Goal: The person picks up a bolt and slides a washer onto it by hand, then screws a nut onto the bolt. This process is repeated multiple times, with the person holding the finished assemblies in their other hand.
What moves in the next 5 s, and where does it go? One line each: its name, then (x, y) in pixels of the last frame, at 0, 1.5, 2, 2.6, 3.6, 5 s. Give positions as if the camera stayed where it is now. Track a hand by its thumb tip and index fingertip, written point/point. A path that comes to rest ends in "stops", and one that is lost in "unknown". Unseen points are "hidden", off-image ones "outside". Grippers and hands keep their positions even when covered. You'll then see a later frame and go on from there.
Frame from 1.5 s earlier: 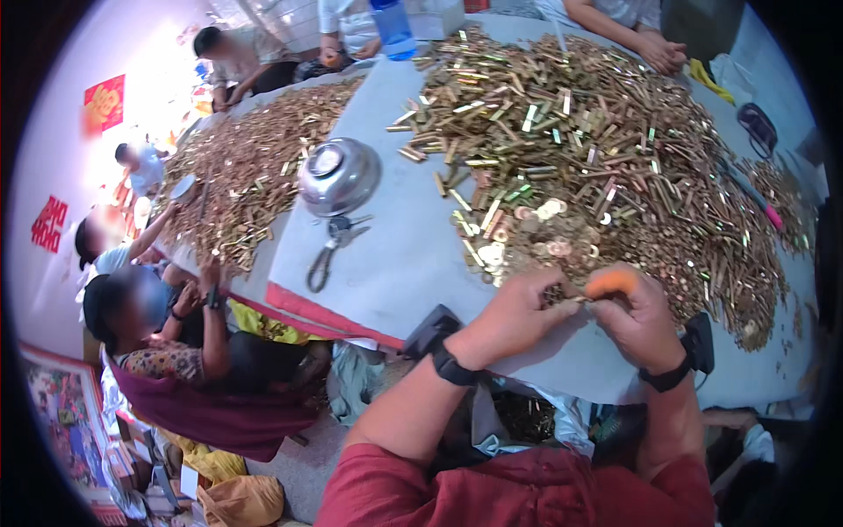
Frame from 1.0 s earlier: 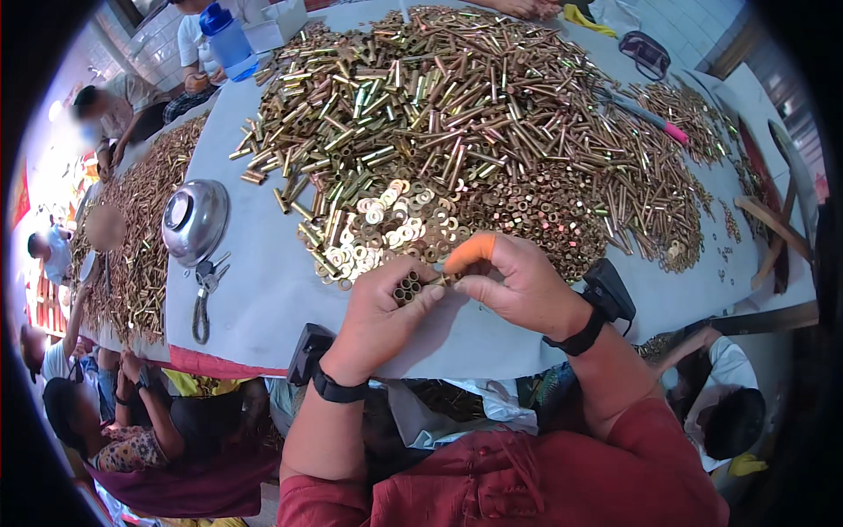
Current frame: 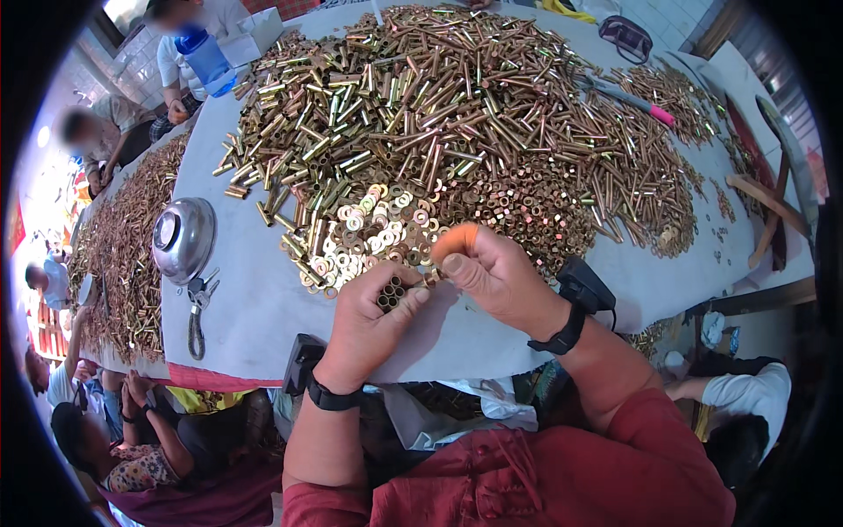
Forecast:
bunch of brass-coloured metal sleeves: (391, 294) (382, 281) (372, 278) (359, 277) (330, 270) (367, 284)
brass-coloured bolt: hidden hidden hidden (413, 253) (359, 254) hidden
left hand: (425, 295)/(413, 288) (413, 287)/(403, 265) (406, 270)/(410, 259) (393, 272)/(386, 258) (346, 253)/(353, 253) (397, 277)/(395, 278)
right hand: (441, 259)/(446, 278) (471, 187)/(473, 166) (463, 191)/(464, 180) (448, 255)/(437, 241) (440, 264)/(426, 251) (433, 294)/(437, 275)

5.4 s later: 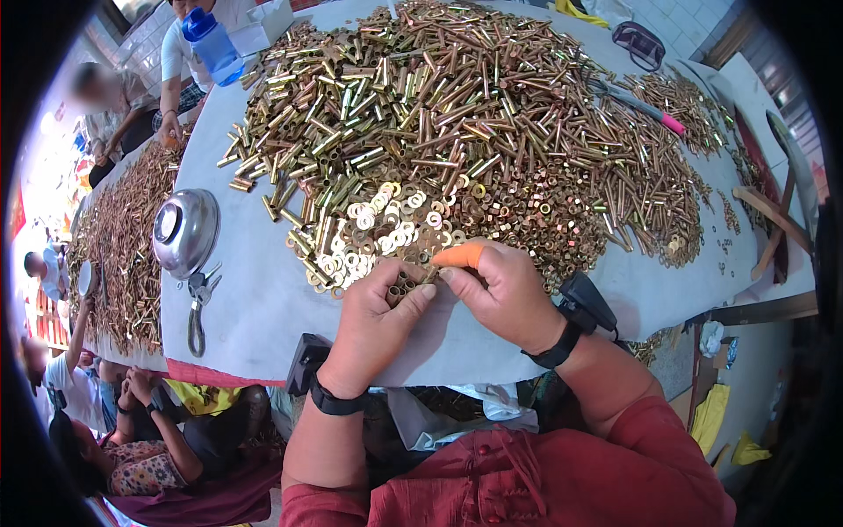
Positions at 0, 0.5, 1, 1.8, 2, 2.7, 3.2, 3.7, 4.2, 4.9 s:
bunch of brass-coloured metal sleeves: (398, 289) (402, 288) (394, 286) (374, 278) (374, 274) (379, 278) (381, 280) (389, 287) (399, 297) (394, 289)
small hex nut: hidden hidden hidden hidden hidden hidden hidden (439, 255) (440, 282) (433, 273)
left hand: (432, 290)/(426, 283) (436, 295)/(429, 291) (430, 283)/(430, 282) (409, 271)/(405, 266) (407, 267)/(402, 262) (410, 276)/(405, 270) (409, 278)/(402, 272) (417, 284)/(408, 278) (423, 298)/(415, 289) (427, 291)/(419, 284)
right hand: (450, 276)/(444, 262) (450, 277)/(446, 260) (441, 278)/(443, 258) (491, 242)/(482, 225) (480, 244)/(478, 235) (472, 243)/(470, 235) (463, 256)/(456, 244) (455, 260)/(450, 241) (445, 288)/(447, 269) (450, 256)/(444, 261)

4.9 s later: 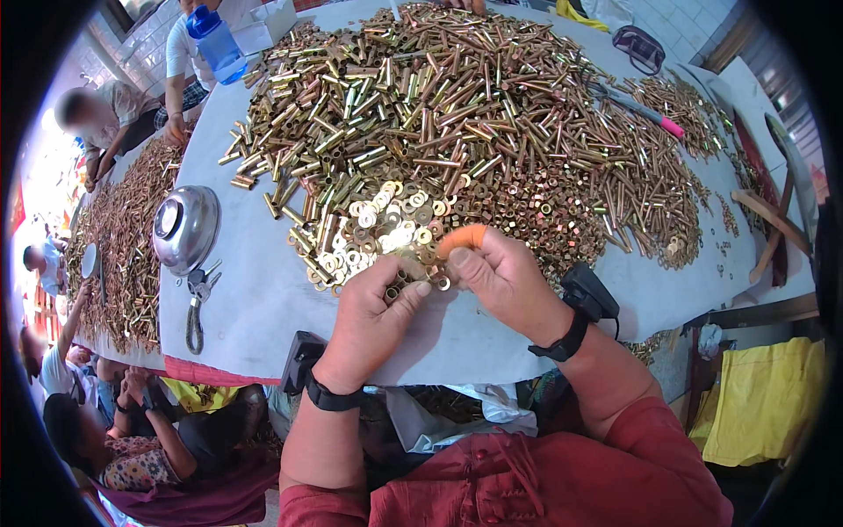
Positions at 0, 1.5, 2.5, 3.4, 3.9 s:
bunch of brass-coloured metal sleeves: (395, 287) (425, 327) (387, 266) (365, 270) (346, 263)
brass-coloured bolt: (427, 275) (457, 371) hidden hidden hidden
brass-coloured bolt: hidden hidden (417, 260) (397, 264) (379, 254)
brass-coloured bolt: hidden hidden hidden (484, 165) (430, 261)
small hex nut: (435, 271) (465, 386) hidden hidden hidden
left hand: (428, 290)/(420, 282) (449, 339)/(465, 322) (407, 264)/(405, 259) (387, 261)/(399, 251) (368, 251)/(372, 238)
right hand: (452, 254)/(445, 260) (507, 182)/(487, 145) (426, 255)/(421, 233) (481, 180)/(489, 165) (448, 258)/(437, 242)

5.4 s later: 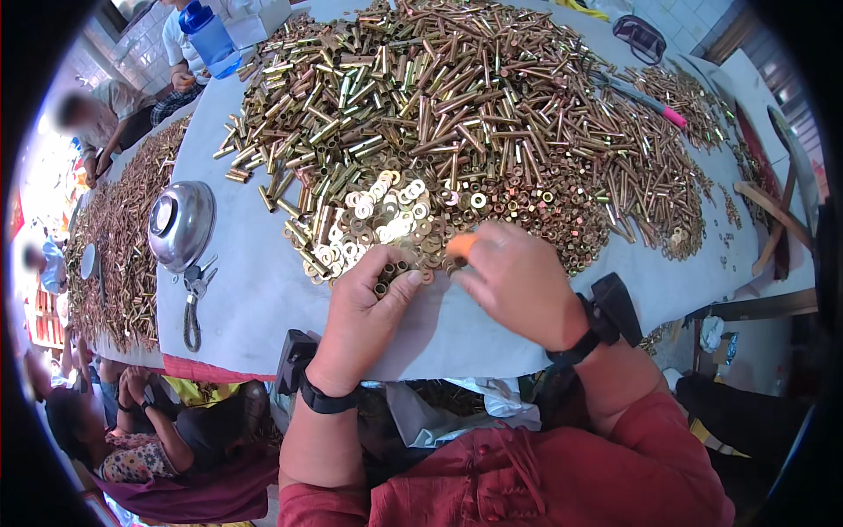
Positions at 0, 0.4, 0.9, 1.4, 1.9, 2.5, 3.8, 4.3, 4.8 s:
bunch of brass-coloured metal sleeves: (389, 277) (397, 280) (381, 273) (381, 268) (408, 279) stops
left hand: (418, 277)/(409, 273) (425, 282)/(419, 272) (410, 275)/(409, 267) (406, 264)/(402, 261) (430, 280)/(424, 267) (439, 286)/(433, 274) (443, 286)/(432, 275) (439, 283)/(431, 273) (436, 284)/(433, 272)
right hand: (466, 272)/(468, 257) (459, 274)/(454, 252) (486, 234)/(477, 211) (469, 255)/(466, 238) (458, 266)/(460, 248) (454, 276)/(455, 260) (450, 273)/(463, 263) (455, 275)/(456, 260) (458, 281)/(455, 262)

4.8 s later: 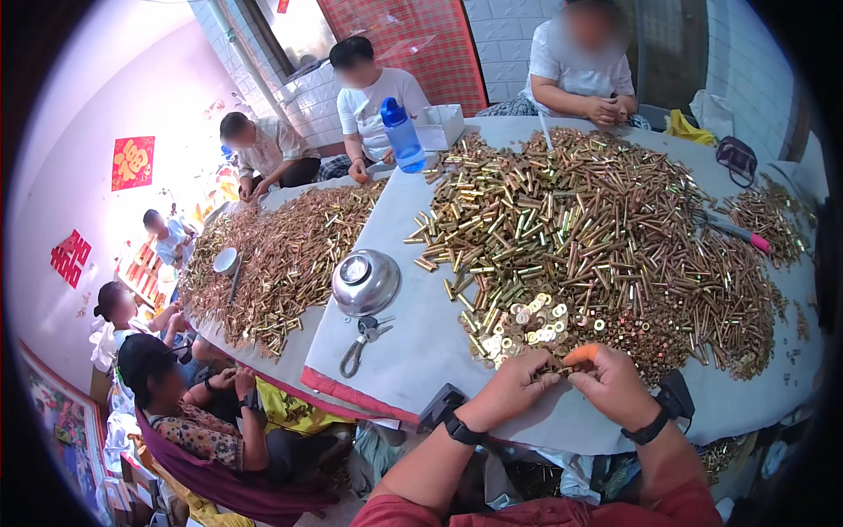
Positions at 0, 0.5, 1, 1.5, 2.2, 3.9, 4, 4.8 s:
right hand: (571, 376)/(572, 363) (571, 373)/(576, 365) (568, 370)/(573, 356) (566, 371)/(576, 364) (570, 370)/(569, 354) (570, 373)/(568, 358) (571, 373)/(569, 359) (578, 350)/(568, 349)

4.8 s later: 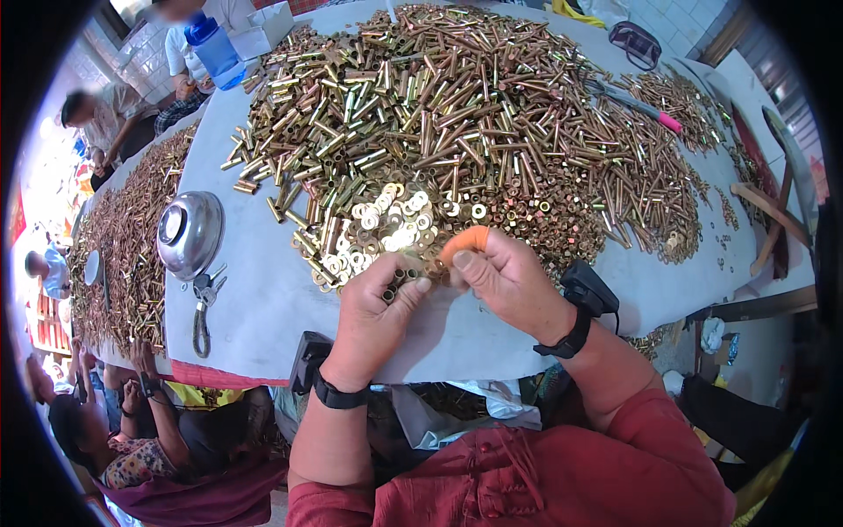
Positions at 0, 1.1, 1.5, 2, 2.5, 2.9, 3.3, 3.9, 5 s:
bunch of brass-coloured metal sleeves: (398, 282) (422, 280) (426, 281) (408, 287) (436, 343) (391, 278) (382, 276) (357, 269) (365, 277)
brass-coloured bolt: (428, 271) (442, 271) (449, 271) (434, 281) (465, 346) hidden hidden hidden hidden
brass-coloured bolt: hidden hidden hidden hidden hidden (438, 178) (440, 241) (407, 285) hidden
left hand: (426, 282)/(418, 273) (442, 283)/(441, 269) (451, 286)/(446, 274) (436, 292)/(430, 282) (460, 346)/(459, 334) (413, 287)/(414, 255) (411, 277)/(407, 263) (371, 258)/(379, 250) (392, 268)/(397, 267)
right hand: (458, 256)/(444, 254) (459, 276)/(458, 261) (454, 279)/(464, 262) (450, 287)/(445, 268) (475, 226)/(461, 203) (469, 198)/(456, 187) (445, 248)/(432, 224) (426, 293)/(414, 271) (454, 284)/(456, 263)

